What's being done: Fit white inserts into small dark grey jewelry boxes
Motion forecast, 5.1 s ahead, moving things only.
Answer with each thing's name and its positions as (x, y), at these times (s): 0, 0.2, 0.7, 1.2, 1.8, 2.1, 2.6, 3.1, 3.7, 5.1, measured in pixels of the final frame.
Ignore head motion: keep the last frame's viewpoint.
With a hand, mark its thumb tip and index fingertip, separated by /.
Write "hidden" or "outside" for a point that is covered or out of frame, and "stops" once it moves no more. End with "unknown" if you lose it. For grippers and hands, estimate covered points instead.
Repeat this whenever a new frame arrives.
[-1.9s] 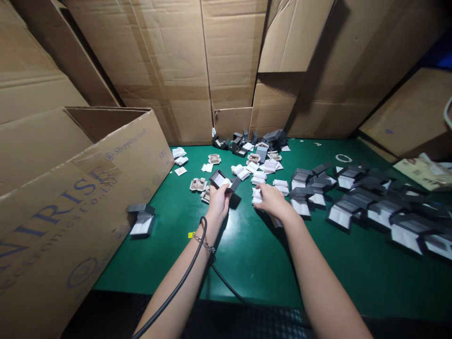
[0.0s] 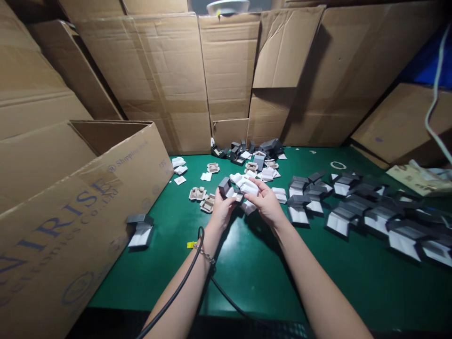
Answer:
white insert: (248, 186) (246, 191) (244, 196) (242, 196) (244, 198) (234, 197) (233, 201) (232, 201) (234, 204) (230, 202)
right hand: (244, 195)/(248, 179) (242, 197)/(245, 183) (239, 201)/(239, 190) (237, 202)/(236, 189) (239, 202)/(238, 188) (240, 194)/(236, 189) (240, 199)/(234, 198) (237, 201)/(235, 201) (235, 204)/(231, 202) (234, 205)/(228, 205)

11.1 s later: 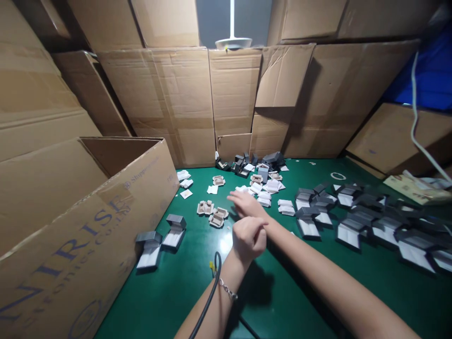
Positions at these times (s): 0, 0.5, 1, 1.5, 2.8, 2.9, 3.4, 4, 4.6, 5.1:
dark grey jewelry box: (223, 166) (223, 166) (223, 166) (223, 163) (228, 196) stops
dark grey jewelry box: hidden hidden hidden hidden (250, 169) (256, 189) (257, 211) (247, 205) (251, 200) (251, 200)
dark grey jewelry box: hidden hidden hidden hidden (269, 171) (278, 194) (278, 217) (262, 212) (257, 219) (250, 229)
left hand: (259, 227)/(270, 225) (264, 228)/(276, 230) (268, 232)/(278, 232) (256, 223)/(266, 223) (251, 218)/(252, 212) (248, 217)/(247, 210) (234, 217)/(241, 206) (232, 215)/(235, 201) (233, 208)/(235, 201) (230, 205)/(220, 191)
right hand: (236, 204)/(228, 199) (236, 170)/(242, 161) (229, 170)/(234, 164) (223, 174)/(227, 162) (244, 177)/(244, 180) (251, 194)/(250, 199) (253, 215)/(251, 216) (253, 220)/(255, 201) (248, 227)/(250, 210) (243, 242)/(244, 227)

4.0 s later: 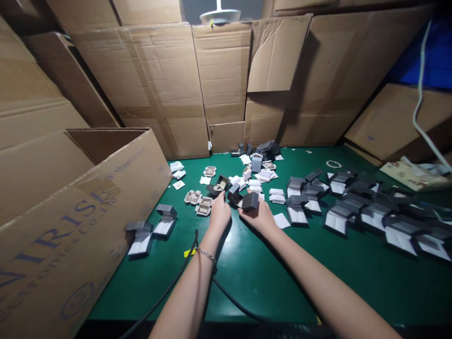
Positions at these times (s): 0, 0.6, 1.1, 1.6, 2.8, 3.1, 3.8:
dark grey jewelry box: (218, 186) (218, 186) (219, 187) (219, 188) (223, 176) stops
dark grey jewelry box: (235, 195) (240, 190) (240, 190) (240, 190) (251, 189) (248, 197) (234, 198)
dark grey jewelry box: (249, 202) (244, 209) (236, 218) (237, 217) (217, 191) stops
left hand: (223, 204)/(226, 191) (223, 198)/(226, 191) (221, 195)/(211, 181) (220, 191)/(208, 179) (248, 205)/(240, 190) (244, 197)/(241, 189) (234, 197)/(230, 188)
right hand: (242, 209)/(246, 191) (237, 216)/(240, 200) (232, 230)/(234, 216) (239, 227)/(237, 211) (259, 188)/(254, 185) (255, 191)/(251, 188) (260, 203)/(263, 204)

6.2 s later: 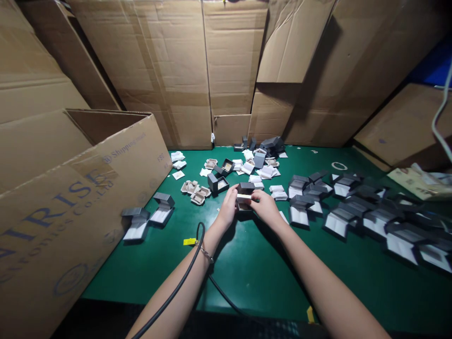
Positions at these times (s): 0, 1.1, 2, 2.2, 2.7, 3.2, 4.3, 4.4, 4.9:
right hand: (247, 200)/(246, 203) (249, 202)/(243, 203) (244, 204)/(240, 198) (244, 203)/(240, 197) (242, 205)/(240, 195) (239, 205)/(239, 196) (240, 204)/(234, 196) stops

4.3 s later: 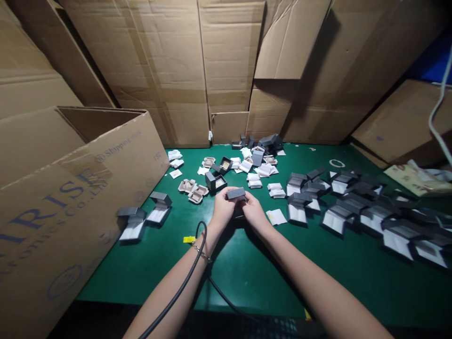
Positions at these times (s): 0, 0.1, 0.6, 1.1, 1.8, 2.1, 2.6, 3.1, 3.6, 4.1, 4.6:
dark grey jewelry box: (237, 200) (236, 199) (237, 201) (238, 201) (229, 193) (231, 194) (228, 191) (230, 189) stops
white insert: (254, 181) (254, 181) (254, 181) (254, 181) (252, 180) (251, 189) (249, 192) (248, 185) (243, 188) (238, 192) (241, 190)
left hand: (240, 197)/(239, 192) (240, 197)/(238, 192) (243, 199)/(239, 195) (242, 196)/(238, 193) (231, 193)/(226, 188) (227, 187)/(230, 185) (223, 185)/(223, 182) (229, 187)/(227, 181) (232, 189)/(229, 181) (239, 193)/(234, 185) (237, 197)/(231, 182)

